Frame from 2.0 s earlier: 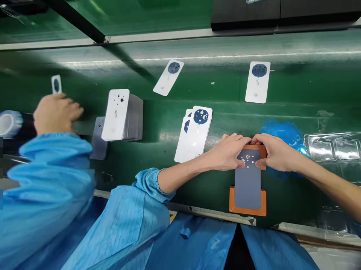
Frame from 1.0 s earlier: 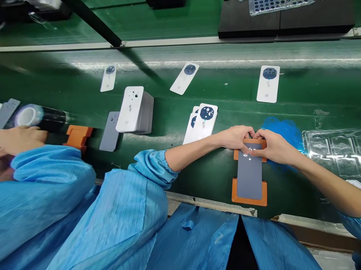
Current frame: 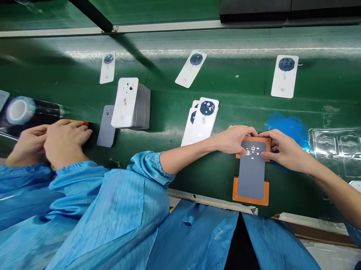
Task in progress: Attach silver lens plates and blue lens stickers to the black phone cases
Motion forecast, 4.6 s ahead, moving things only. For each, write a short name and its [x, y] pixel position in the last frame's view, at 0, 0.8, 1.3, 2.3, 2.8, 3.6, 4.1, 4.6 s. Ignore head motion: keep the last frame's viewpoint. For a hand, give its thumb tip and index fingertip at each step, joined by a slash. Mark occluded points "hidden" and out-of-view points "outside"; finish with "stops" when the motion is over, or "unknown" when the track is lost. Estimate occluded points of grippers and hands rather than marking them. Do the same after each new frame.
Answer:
white phone back cover with grey inner side: [252, 170] [252, 171] [252, 171] [249, 176] [328, 166] [290, 158] stops
left hand: [246, 154]/[257, 140] [251, 151]/[256, 142] [252, 152]/[258, 141] [244, 132]/[253, 130] [289, 169]/[290, 164] [270, 150]/[271, 138] [268, 152]/[270, 143] [268, 152]/[271, 144]
right hand: [260, 153]/[257, 139] [259, 149]/[256, 140] [262, 148]/[263, 139] [273, 166]/[265, 162] [292, 170]/[291, 164] [282, 165]/[277, 159] stops

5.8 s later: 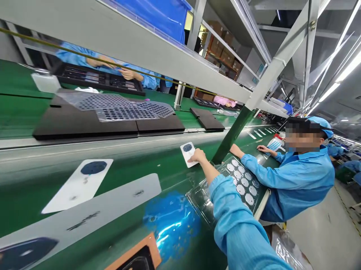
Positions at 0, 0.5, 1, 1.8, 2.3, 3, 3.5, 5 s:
white phone back cover with grey inner side: hidden hidden [111, 268] [153, 258] [169, 256] [171, 253] [170, 248] outside
white phone back cover with blue camera patch: [190, 154] [141, 210] outside stops

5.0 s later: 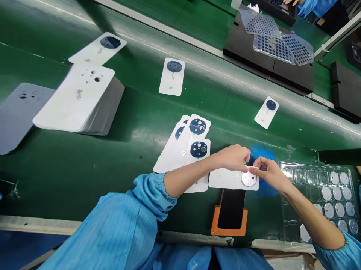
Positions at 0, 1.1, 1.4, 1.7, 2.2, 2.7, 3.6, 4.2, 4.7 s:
white phone back cover with grey inner side: [234, 178] [273, 185] [277, 182] [277, 181] [314, 137] [314, 135] hidden hidden hidden
white phone back cover with blue camera patch: [267, 113] [267, 113] [267, 113] [267, 113] [267, 113] [274, 119] [244, 116] [218, 81] [231, 79]
round silver lens plate: [311, 215] [311, 215] [311, 215] [311, 215] [311, 215] [311, 215] [311, 215] [310, 215] [243, 184]
left hand: [248, 172]/[245, 166] [274, 190]/[270, 192] [283, 189]/[281, 190] [281, 184]/[284, 189] [273, 152]/[273, 144] [268, 143]/[264, 139] [273, 142]/[260, 135] [278, 131]/[259, 112] [272, 112]/[260, 97]
right hand: [248, 169]/[255, 170] [282, 198]/[286, 192] [297, 200]/[304, 202] [299, 204]/[313, 210] [338, 119]/[336, 119] [270, 116]/[291, 116] [332, 200]/[327, 196] [312, 218]/[312, 212] [242, 177]/[245, 183]

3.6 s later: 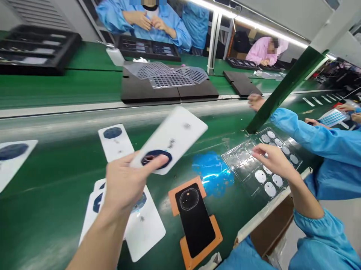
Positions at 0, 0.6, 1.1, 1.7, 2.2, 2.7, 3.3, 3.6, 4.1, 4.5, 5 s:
white phone back cover with blue camera patch: [169, 141] [109, 132] [125, 123] [143, 133] [148, 144] [175, 140] [183, 155] [186, 154] [193, 151] [152, 154] [203, 212]
round silver lens plate: [261, 176] [257, 176] [189, 200] [184, 201] [185, 203] [185, 203] [185, 203] [185, 203] [185, 203] [185, 203] hidden
left hand: [167, 155]/[159, 155] [143, 151]/[130, 144] [108, 147]/[114, 136] [139, 149]/[141, 143] [161, 155]/[157, 148] [170, 154]/[175, 155] [164, 165]/[178, 148] [168, 165]/[177, 147] [175, 166]/[183, 150] [133, 160]/[149, 157] [180, 224]/[190, 208]
right hand: [252, 157]/[251, 156] [259, 177]/[259, 172] [186, 194]/[195, 195] [193, 217]/[183, 211] [234, 185]/[231, 170] [225, 169]/[223, 158] [179, 154]/[177, 156] [179, 154]/[176, 156] [181, 153]/[181, 158] [216, 160]/[218, 164] [207, 207]/[192, 208]

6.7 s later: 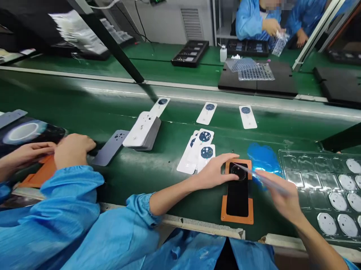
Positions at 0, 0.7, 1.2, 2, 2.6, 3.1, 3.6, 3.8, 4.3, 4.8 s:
white phone back cover with blue camera patch: [264, 179] [293, 162] [305, 126] stops
white phone back cover with blue camera patch: [248, 117] [248, 117] [248, 117] [261, 118] [255, 139] [221, 118] [219, 111] [219, 109] [205, 108] [238, 137]
round silver lens plate: hidden [271, 161] [297, 120] stops
round silver lens plate: [337, 200] [337, 200] [337, 200] [337, 200] [337, 200] [337, 200] [343, 190] [273, 174] [235, 170] [238, 170]
left hand: [238, 179]/[242, 162] [266, 159]/[264, 162] [249, 174]/[250, 161] [242, 149]/[248, 145] [237, 142]/[242, 139] [225, 133]/[219, 130] [224, 119]/[219, 118] [226, 122]/[220, 122] [222, 119]/[221, 121] [243, 147]/[251, 148]
right hand: [267, 184]/[257, 175] [277, 162]/[273, 151] [255, 132]/[260, 129] [257, 129]/[270, 121] [263, 147]/[261, 145] [344, 212]/[345, 208] [341, 194]/[337, 187] [282, 181]/[275, 172] [242, 183]/[233, 177] [251, 146]/[251, 146]

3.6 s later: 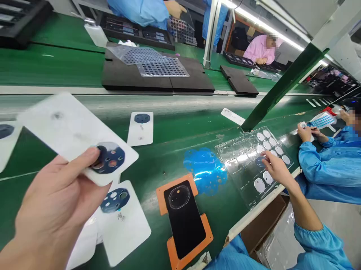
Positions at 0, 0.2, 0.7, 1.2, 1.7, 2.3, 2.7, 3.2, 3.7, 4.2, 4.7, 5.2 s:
white phone back cover with blue camera patch: [79, 139] [55, 143] outside [122, 185] [130, 188] [147, 181] [129, 165] [160, 236] [172, 224] [171, 217] [164, 224] [168, 216]
round silver lens plate: [261, 161] [208, 187] [169, 202] [173, 201] [173, 201] [173, 201] [173, 201] hidden hidden hidden hidden hidden
left hand: [110, 145]/[101, 145] [110, 153]/[103, 152] [98, 150]/[106, 149] [165, 174]/[181, 164] [172, 180]/[174, 155] [176, 180]/[175, 154] [156, 167]/[171, 171] [162, 224]/[177, 202] [170, 224]/[176, 208] [171, 232]/[176, 210] [167, 230]/[173, 198] [194, 193]/[197, 191]
right hand: [262, 162]/[259, 158] [224, 181]/[216, 176] [188, 207]/[174, 209] [179, 164]/[180, 163] [177, 161]/[175, 163] [178, 161]/[174, 162] [194, 155]/[193, 157] [201, 190]/[189, 186] [198, 202]/[186, 199] [201, 209]/[183, 203] [203, 208]/[184, 207] [221, 174]/[207, 169]

